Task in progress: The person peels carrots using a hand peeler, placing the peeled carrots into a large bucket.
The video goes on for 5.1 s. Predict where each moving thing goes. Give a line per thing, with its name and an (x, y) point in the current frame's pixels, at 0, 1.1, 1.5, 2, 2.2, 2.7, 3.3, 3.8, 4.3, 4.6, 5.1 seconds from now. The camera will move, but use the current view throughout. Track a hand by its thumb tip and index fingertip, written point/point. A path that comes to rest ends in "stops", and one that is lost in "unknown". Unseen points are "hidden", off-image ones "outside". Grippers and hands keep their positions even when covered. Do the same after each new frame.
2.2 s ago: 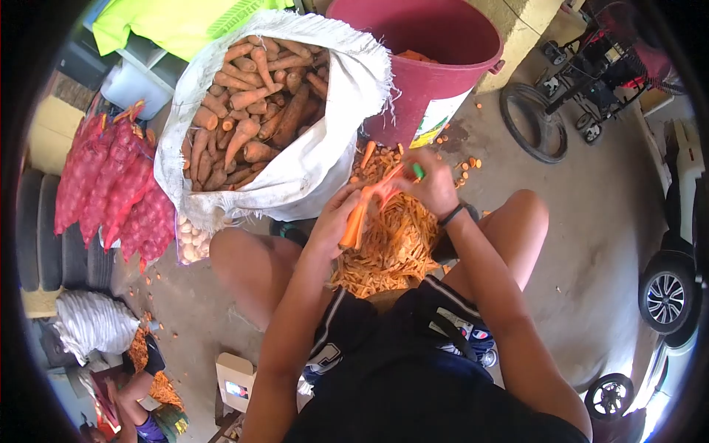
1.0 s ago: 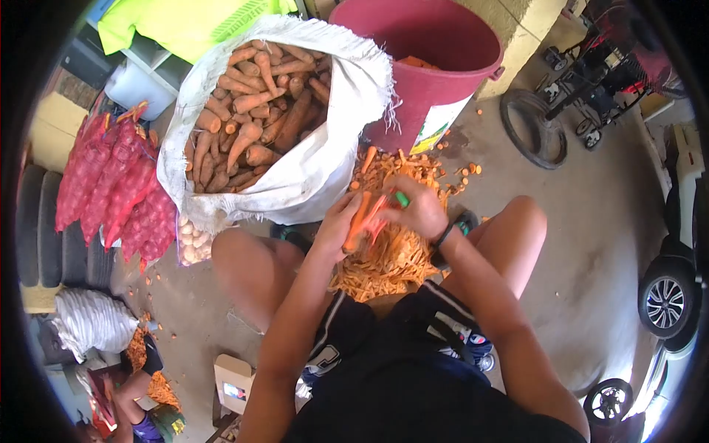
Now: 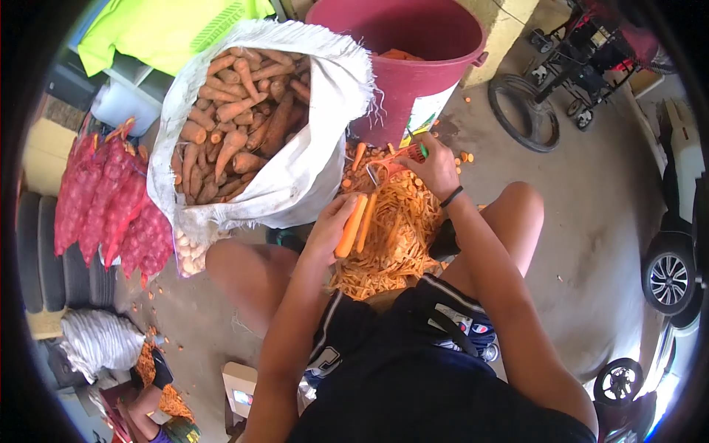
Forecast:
slender carrot: (351, 226) (359, 205) (355, 189) hidden hidden hidden hidden hidden hidden hidden hidden
large thick carrot: (278, 124) (278, 124) (278, 124) (278, 124) (282, 108) (267, 106) (346, 199) (357, 203) (332, 193) (331, 199) (353, 201)
orange-red hand peeler: (393, 162) (369, 227) (393, 253) (387, 247) (385, 247) (385, 244) (373, 218) (396, 228) (391, 219) (389, 207) (373, 233)
green-handled knife: (421, 148) (378, 204) (381, 217) (382, 229) (380, 226) (380, 223) (392, 193) (395, 202) (401, 187) (397, 182) (371, 209)
left hand: (355, 199)/(364, 200) (368, 206)/(365, 201) (365, 167)/(363, 177) (271, 130)/(260, 122) (283, 124)/(270, 117) (260, 105)/(264, 91) (348, 204)/(344, 192) (359, 207)/(356, 193) (298, 179)/(327, 168) (342, 206)/(342, 196) (366, 216)/(347, 204)
right hand: (399, 162)/(413, 144) (375, 208)/(376, 198) (394, 239)/(397, 233) (388, 234)/(385, 230) (386, 234)/(382, 228) (385, 230)/(381, 222) (384, 198)/(383, 189) (392, 213)/(397, 200) (395, 207)/(400, 187) (396, 190)/(398, 182) (375, 212)/(382, 201)

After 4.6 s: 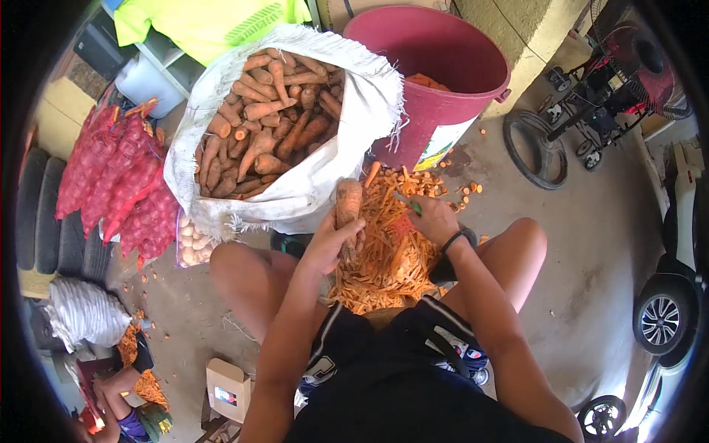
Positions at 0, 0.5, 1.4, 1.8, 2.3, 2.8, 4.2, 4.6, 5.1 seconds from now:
large thick carrot: (349, 213) (367, 218) (370, 228) (370, 213) (363, 220) (374, 236) (362, 232) (361, 232) (367, 228)
orange-red hand peeler: (401, 227) (383, 250) (415, 245) (415, 225) (387, 232) (427, 175) (380, 229) (375, 249) (392, 235)
green-handled knife: (412, 205) (384, 228) (410, 211) (420, 205) (413, 217) (457, 166) (410, 215) (402, 231) (396, 215)
left hand: (360, 221)/(359, 211) (379, 233)/(361, 220) (377, 242)/(375, 237) (352, 197)/(375, 203) (358, 199)/(369, 191) (363, 213)/(377, 204) (357, 204)/(375, 204) (353, 203)/(374, 206) (379, 225)/(372, 207)
right hand: (410, 212)/(413, 205) (388, 231)/(395, 221) (421, 228)/(424, 223) (418, 219)/(422, 205) (392, 234)/(398, 208) (431, 177)/(444, 158) (390, 227)/(397, 204) (389, 235)/(395, 211) (398, 221)/(401, 203)

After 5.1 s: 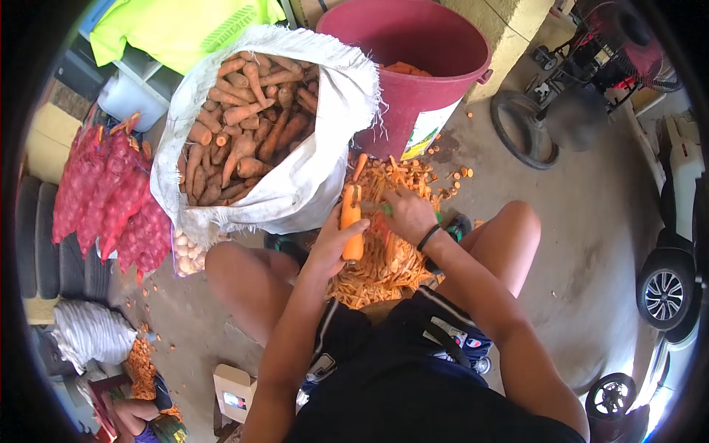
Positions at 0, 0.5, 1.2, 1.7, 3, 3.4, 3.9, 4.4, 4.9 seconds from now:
orange-red hand peeler: (380, 227) (382, 233) (390, 221) (382, 236) (394, 179) (398, 171) (401, 168) (408, 166) (398, 181)
green-handled knife: (382, 207) (377, 216) (397, 198) (374, 217) (431, 164) (431, 159) (435, 158) (440, 159) (436, 168)
left hand: (363, 218)/(357, 201) (370, 228)/(359, 206) (355, 214)/(349, 199) (370, 223)/(362, 206) (341, 213)/(358, 213) (348, 210)/(362, 211) (350, 212)/(363, 209) (350, 216)/(365, 217) (352, 213)/(366, 205)
right hand: (385, 213)/(386, 194) (384, 215)/(387, 207) (391, 207)/(398, 193) (386, 219)/(388, 210) (402, 178)/(413, 158) (405, 170)/(416, 151) (407, 170)/(422, 150) (413, 167)/(429, 149) (403, 181)/(418, 160)

